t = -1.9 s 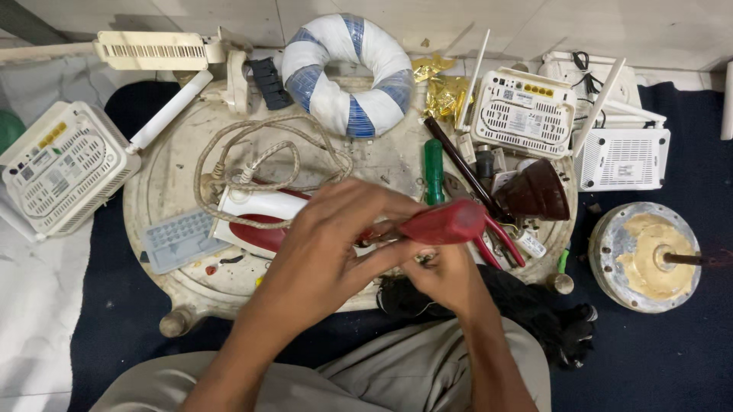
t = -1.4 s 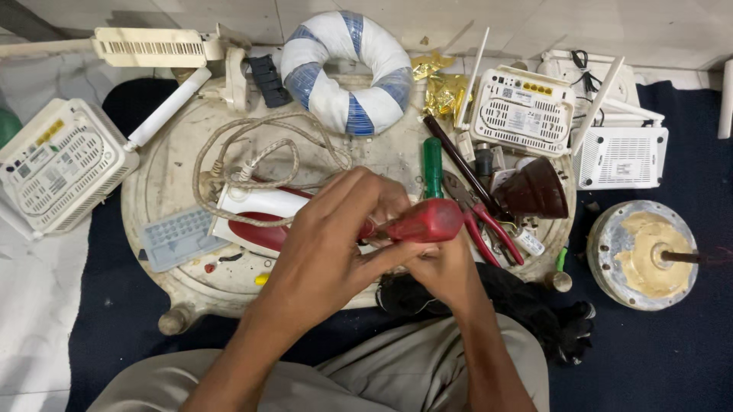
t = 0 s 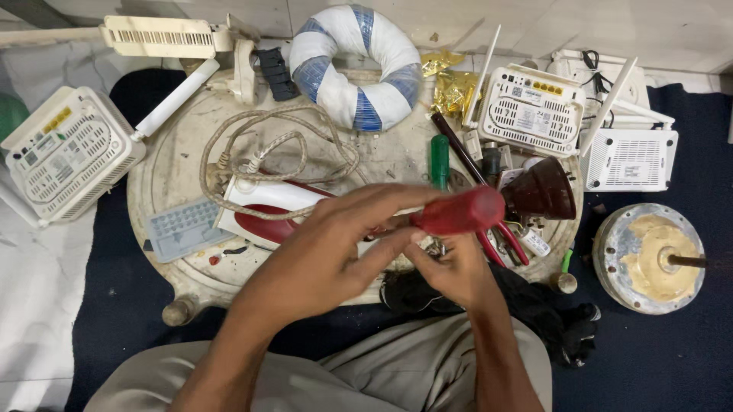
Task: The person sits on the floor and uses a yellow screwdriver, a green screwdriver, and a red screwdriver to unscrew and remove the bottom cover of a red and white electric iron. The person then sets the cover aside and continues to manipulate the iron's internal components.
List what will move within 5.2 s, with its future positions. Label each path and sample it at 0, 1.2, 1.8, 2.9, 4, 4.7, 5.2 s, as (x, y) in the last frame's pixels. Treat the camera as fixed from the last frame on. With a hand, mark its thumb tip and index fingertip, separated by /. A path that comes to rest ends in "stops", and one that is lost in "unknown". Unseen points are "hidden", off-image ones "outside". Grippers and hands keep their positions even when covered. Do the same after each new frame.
red-handled screwdriver: (441, 219) (425, 219) (425, 211) (400, 172) stops
left hand: (420, 246)/(433, 189) (435, 260)/(440, 182) (424, 251)/(423, 198) (371, 225)/(378, 218) (364, 217)/(367, 207) (368, 214)/(375, 197) (394, 242)/(391, 229)
right hand: (401, 245)/(395, 222) (403, 247)/(402, 224) (402, 249)/(402, 224) (415, 214)/(412, 200) (376, 227)/(384, 223) (407, 225)/(405, 222) (410, 225)/(415, 228)

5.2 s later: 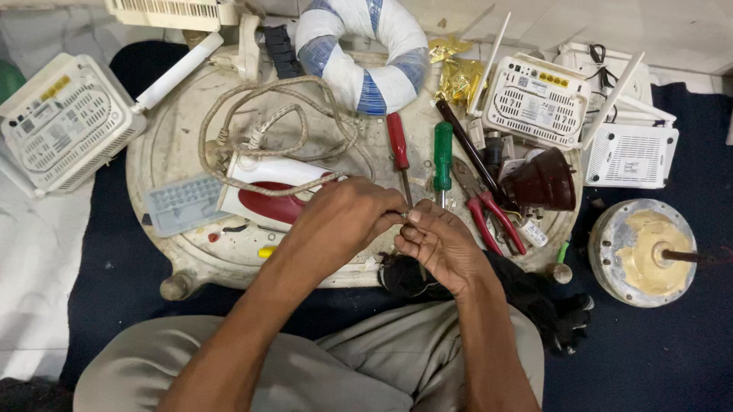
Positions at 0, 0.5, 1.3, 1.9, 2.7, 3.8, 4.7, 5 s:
red and white electric iron: (284, 195) (284, 195) (284, 195) (286, 190) (285, 176) (300, 170) (320, 154) (321, 170)
left hand: (398, 225)/(395, 212) (351, 248)/(350, 244) (339, 255)/(343, 254) (352, 246)/(342, 238) (341, 208)/(322, 192) (329, 185)/(326, 175) (359, 212)/(322, 152) (356, 231)/(322, 159)
right hand: (412, 211)/(417, 215) (366, 242)/(365, 237) (380, 244)/(388, 228) (368, 223)/(378, 186) (375, 203)/(384, 181) (378, 205)/(381, 184) (386, 205)/(401, 163) (363, 232)/(380, 175)

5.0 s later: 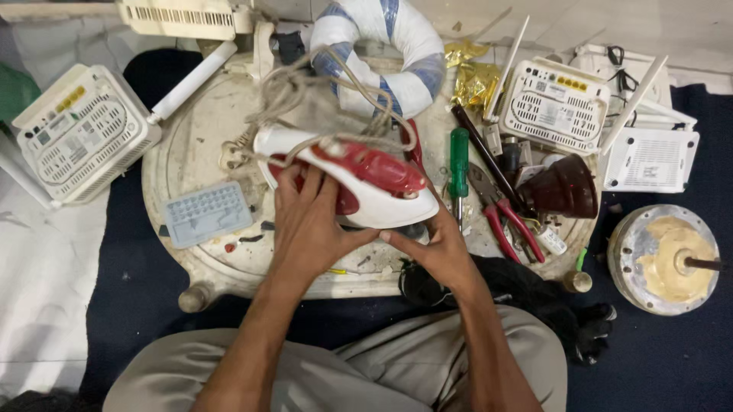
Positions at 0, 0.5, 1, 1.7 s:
red and white electric iron: (349, 179) (354, 187) (351, 173) (338, 150)
left hand: (375, 235)/(341, 162) (376, 239)/(345, 164) (372, 226)/(326, 142) (384, 201)/(301, 130)
right hand: (382, 236)/(400, 178) (364, 253)/(383, 192) (370, 247)/(395, 189) (425, 212)/(415, 175)

